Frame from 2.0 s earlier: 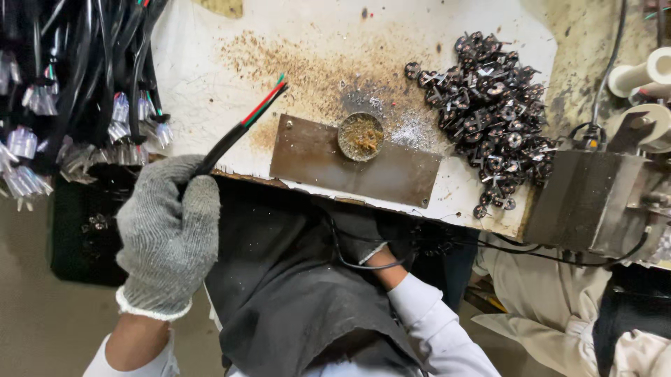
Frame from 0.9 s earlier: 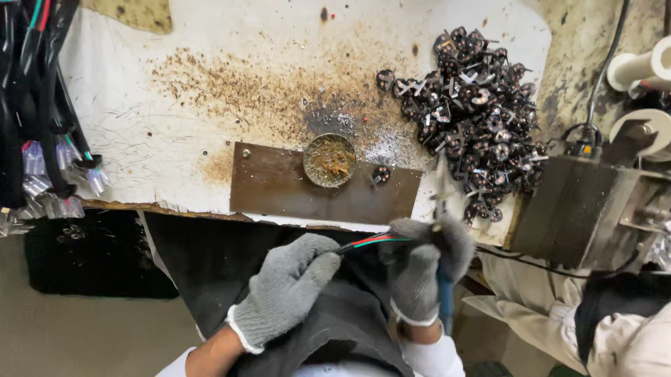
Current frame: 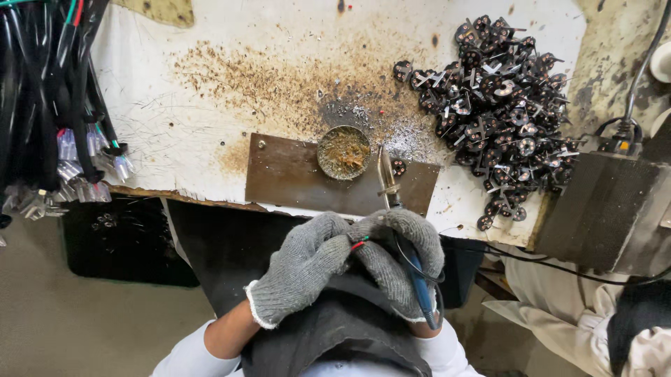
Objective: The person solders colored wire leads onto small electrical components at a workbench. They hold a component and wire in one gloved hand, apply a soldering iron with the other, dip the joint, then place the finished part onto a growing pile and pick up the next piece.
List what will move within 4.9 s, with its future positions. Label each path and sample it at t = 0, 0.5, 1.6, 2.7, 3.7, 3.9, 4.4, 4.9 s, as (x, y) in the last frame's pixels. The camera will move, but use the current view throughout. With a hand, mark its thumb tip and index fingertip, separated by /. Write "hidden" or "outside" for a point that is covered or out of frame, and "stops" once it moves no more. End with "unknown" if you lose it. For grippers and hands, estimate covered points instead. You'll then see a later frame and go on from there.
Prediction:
blue-handled soldering iron: (404, 239) (407, 243) (442, 234) (429, 270) (397, 271) (432, 256) (396, 274) (403, 270)
black cable with red and green leads: (353, 246) (349, 244) (344, 245) (333, 213) (327, 222) (329, 221) (335, 217) (338, 212)
round black component with metal prongs: (397, 167) (397, 167) (397, 167) (340, 198) stops
left hand: (348, 242)/(348, 246) (343, 253)/(341, 245) (346, 247)/(344, 241) (334, 214)/(329, 204) (341, 217)/(334, 212) stops
right hand: (361, 251)/(377, 224) (365, 263)/(396, 226) (394, 226)/(426, 205) (396, 249)/(401, 234) (381, 257)/(384, 240) (400, 251)/(395, 240) (375, 270)/(385, 246) (372, 263)/(382, 242)

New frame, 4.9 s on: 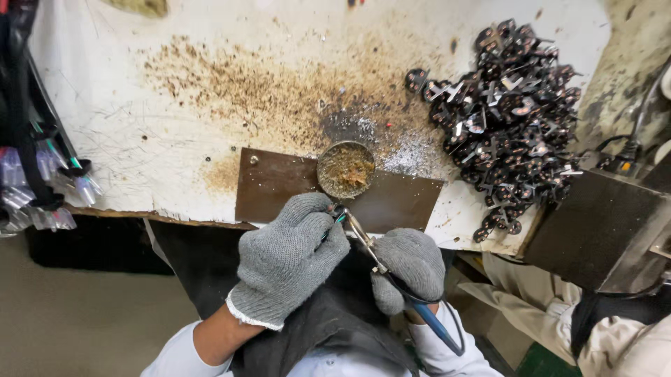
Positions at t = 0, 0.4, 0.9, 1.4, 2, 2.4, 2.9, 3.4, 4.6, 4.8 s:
blue-handled soldering iron: (398, 283) (447, 228) (444, 250) (449, 252) (442, 270) (399, 262) (418, 247) (375, 237) (373, 246) (402, 261)
black cable with red and green leads: (333, 224) (325, 226) (337, 218) (338, 217) (349, 253) (346, 267) (326, 226) (319, 227) (327, 219) (327, 221)
round black component with metal prongs: (339, 212) (339, 204) (342, 206) (344, 202) (349, 231) (344, 246) (340, 227) (336, 210) stops
left hand: (341, 228)/(329, 223) (338, 222)/(329, 219) (340, 218)/(333, 215) (340, 221)/(329, 216) (344, 266)/(342, 252) (345, 281)/(340, 264) (343, 216)/(328, 218) (325, 228)/(318, 223) (329, 233)/(316, 224) (329, 234)/(316, 228)
right hand: (367, 273)/(378, 253) (429, 234)/(411, 222) (442, 259)/(476, 225) (432, 271)/(458, 235) (397, 258)/(431, 239) (365, 254)/(384, 240) (387, 224)/(395, 221) (328, 222)/(343, 211) (343, 227)/(349, 219) (386, 258)/(405, 229)

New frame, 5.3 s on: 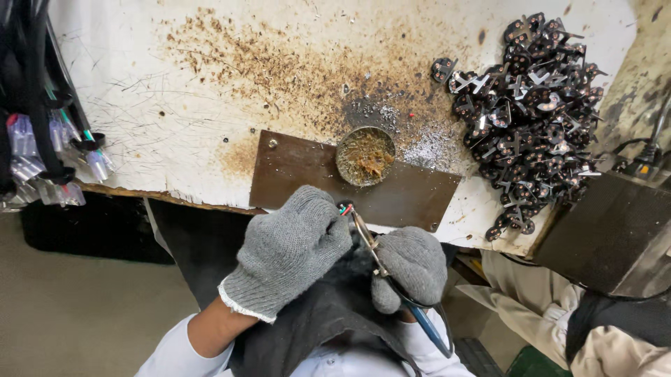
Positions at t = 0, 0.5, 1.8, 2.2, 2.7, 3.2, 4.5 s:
blue-handled soldering iron: (396, 285) (412, 285) (402, 280) (547, 313) (472, 115) (452, 218) (381, 246)
black cable with red and green leads: (343, 212) (342, 209) (338, 212) (342, 208) (341, 204) (337, 210) (385, 191)
round black component with metal prongs: (346, 207) (345, 205) (343, 207) (348, 201) (349, 197) (348, 200) (394, 203)
left hand: (346, 224)/(333, 217) (346, 224)/(328, 218) (347, 222)/(331, 217) (345, 214)/(327, 214) (350, 210)/(332, 209) (347, 215)/(329, 215) (324, 223)/(355, 217)
right hand: (363, 291)/(376, 254) (381, 264)/(383, 241) (375, 263)/(381, 246) (501, 247)/(502, 228) (443, 80)/(508, 30) (430, 176)/(455, 154) (360, 226)/(374, 214)

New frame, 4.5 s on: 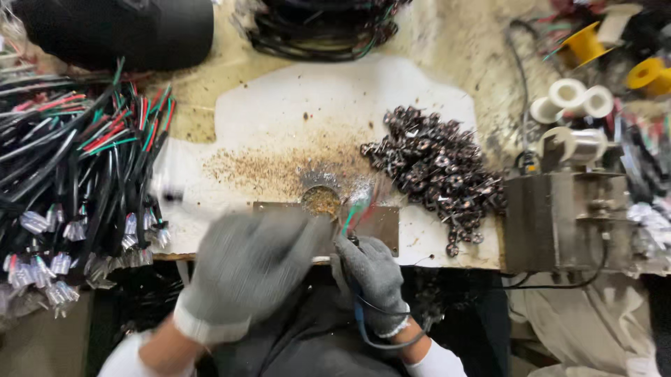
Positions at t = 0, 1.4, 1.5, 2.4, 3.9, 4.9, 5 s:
blue-handled soldering iron: (351, 274) (482, 284) (404, 285) (372, 331) (381, 279) (416, 294) (411, 297)
black cable with red and green leads: hidden (331, 292) (328, 284) (321, 285) (285, 257) (316, 271) (316, 272)
round black component with metal prongs: (320, 146) (320, 146) (320, 146) (320, 146) (320, 146) (309, 223) (307, 222)
left hand: (294, 250)/(305, 234) (333, 298)/(334, 295) (330, 295)/(332, 289) (330, 287)/(330, 284) (305, 243)/(302, 240) (329, 266)/(322, 255) (329, 267)/(322, 254)
right hand: (334, 264)/(336, 248) (435, 267)/(428, 268) (389, 286)/(397, 271) (334, 328)/(350, 300) (345, 269)/(356, 250) (384, 286)/(389, 273) (384, 294)/(387, 277)

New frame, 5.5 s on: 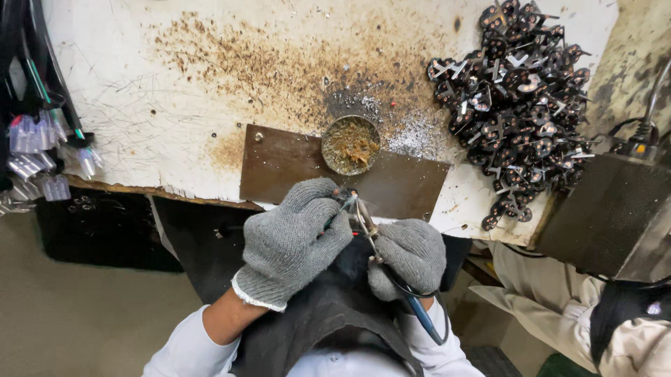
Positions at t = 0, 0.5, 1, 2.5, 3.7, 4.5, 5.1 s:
blue-handled soldering iron: (390, 274) (419, 266) (404, 271) (435, 223) (408, 260) (423, 239) (390, 249)
black cable with red and green leads: (330, 220) (328, 224) (325, 228) (327, 218) (342, 242) (358, 233) (312, 225)
round black component with metal prongs: (345, 195) (345, 195) (345, 197) (347, 195) (347, 226) (357, 217) (341, 215)
left hand: (343, 219)/(336, 207) (344, 220)/(337, 206) (344, 220)/(335, 208) (342, 211)/(333, 205) (341, 252)/(336, 236) (355, 247)/(351, 233) (327, 224)/(320, 220)
right hand: (372, 254)/(376, 239) (383, 252)/(390, 230) (373, 268)/(381, 234) (425, 208)/(431, 184) (363, 263)/(410, 224) (372, 234)/(410, 204) (343, 235)/(372, 232)

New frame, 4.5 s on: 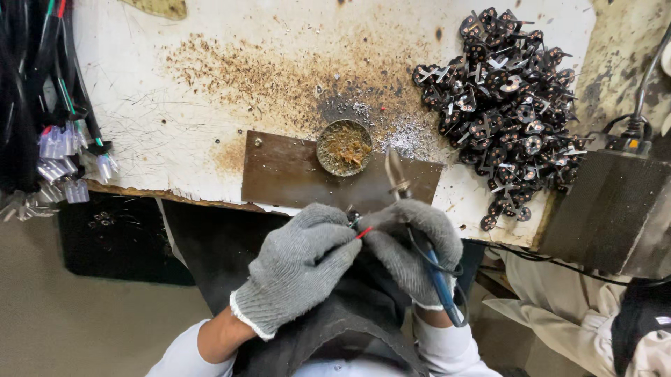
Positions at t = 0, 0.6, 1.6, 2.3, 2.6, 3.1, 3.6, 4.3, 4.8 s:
blue-handled soldering iron: (421, 241) (390, 252) (380, 231) (423, 257) (401, 278) (402, 279) (416, 268) (422, 260) (424, 261)
black cable with red and green leads: (356, 236) (311, 227) (330, 210) (337, 202) (337, 209) (339, 211) (340, 209) stops
round black component with metal prongs: (353, 218) (335, 221) (341, 199) (341, 197) (340, 201) (341, 205) (343, 202) stops
left hand: (352, 248)/(349, 235) (325, 226)/(319, 223) (335, 218)/(328, 206) (339, 215)/(328, 209) (345, 224)/(328, 217) (342, 224)/(330, 221) (346, 225)/(331, 218) (348, 222)/(335, 215) (347, 218)/(334, 214)
right hand: (372, 238)/(406, 206) (343, 239)/(371, 235) (351, 208)/(361, 198) (389, 244)/(389, 230) (372, 264)/(379, 241) (376, 266)/(381, 242) (383, 247)/(384, 234) (394, 253)/(394, 232) (390, 249)/(391, 229)

